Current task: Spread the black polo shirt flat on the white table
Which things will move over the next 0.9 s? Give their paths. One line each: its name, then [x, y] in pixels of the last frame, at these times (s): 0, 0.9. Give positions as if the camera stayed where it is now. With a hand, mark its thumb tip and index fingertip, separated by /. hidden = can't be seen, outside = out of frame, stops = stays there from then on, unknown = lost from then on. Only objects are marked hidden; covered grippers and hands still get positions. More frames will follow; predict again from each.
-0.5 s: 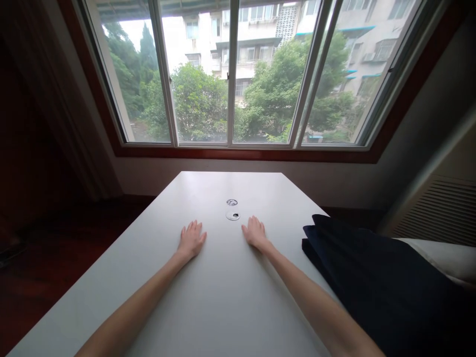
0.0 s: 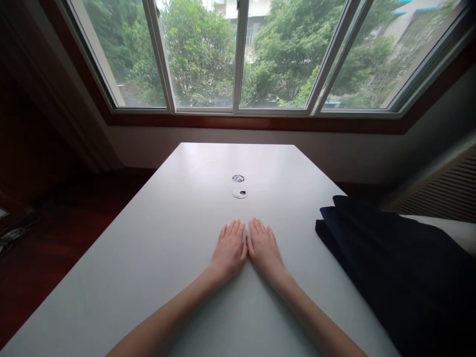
left hand: [246, 244]/[248, 227] [257, 271]/[248, 280]
right hand: [251, 238]/[249, 224] [246, 266]/[235, 252]

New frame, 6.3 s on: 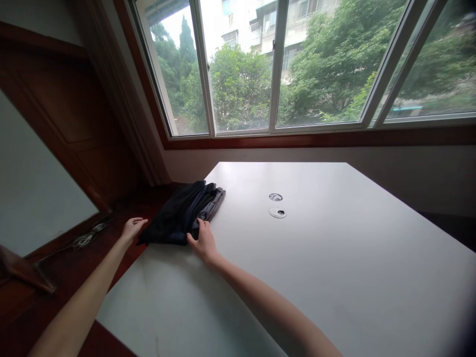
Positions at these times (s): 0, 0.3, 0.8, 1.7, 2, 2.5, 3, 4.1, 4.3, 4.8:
black polo shirt: [175, 210] [180, 204] [185, 201] [189, 199] [179, 206] [182, 208] [190, 214] [243, 267] [243, 270] [243, 271]
stack of folded navy and grey clothes: [192, 218] [194, 217] [196, 214] [199, 214] [205, 213] [181, 217] stops
right hand: [189, 234]/[197, 219] [191, 234]/[198, 219] [192, 235]/[199, 219] [198, 232]/[199, 224] [199, 236]/[198, 230] [265, 307]/[254, 298] [294, 316]/[285, 313] [308, 290]/[301, 283] [307, 290]/[300, 283] [305, 292]/[298, 285]

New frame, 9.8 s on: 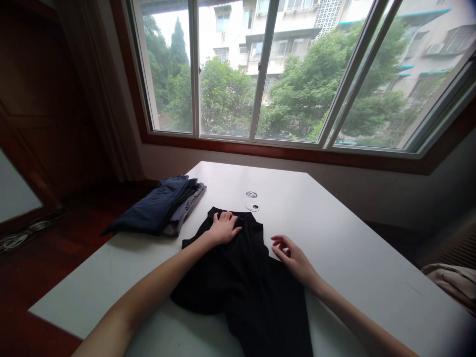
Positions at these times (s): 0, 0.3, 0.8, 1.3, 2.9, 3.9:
black polo shirt: [242, 278] [252, 266] [262, 243] [261, 238] [277, 217] [275, 239]
left hand: [242, 228]/[237, 219] [253, 222]/[251, 216] [260, 210]/[257, 206] [236, 213]/[230, 203] [249, 192]/[248, 186] [235, 229]/[242, 222]
right hand: [272, 246]/[270, 241] [265, 232]/[263, 226] [281, 217]/[279, 217] [284, 219]/[290, 228] [319, 228]/[321, 224] [345, 294]/[342, 297]

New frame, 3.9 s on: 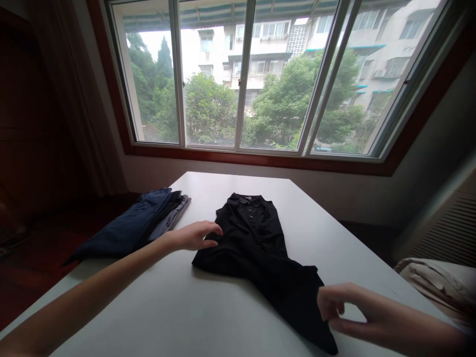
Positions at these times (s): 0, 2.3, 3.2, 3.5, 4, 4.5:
black polo shirt: [257, 253] [257, 253] [247, 251] [250, 247] [252, 244] [251, 229]
left hand: [216, 245]/[224, 237] [203, 273]/[209, 271] [230, 209]/[232, 207] [228, 204]/[228, 202] [227, 204]/[223, 198] [230, 202]/[222, 205]
right hand: [325, 309]/[323, 312] [314, 298]/[312, 296] [272, 214]/[271, 215] [290, 214]/[287, 212] [295, 214]/[295, 209] [301, 222]/[295, 215]

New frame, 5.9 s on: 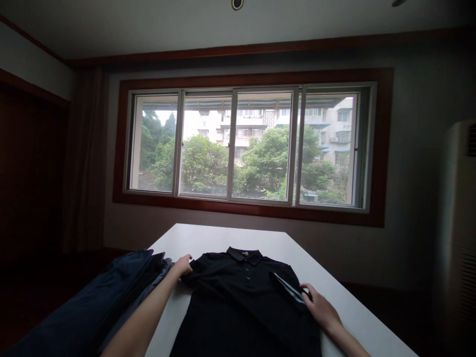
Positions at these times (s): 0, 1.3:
black polo shirt: [245, 307] [245, 339]
left hand: [189, 272]/[193, 261] [202, 274]/[204, 272]

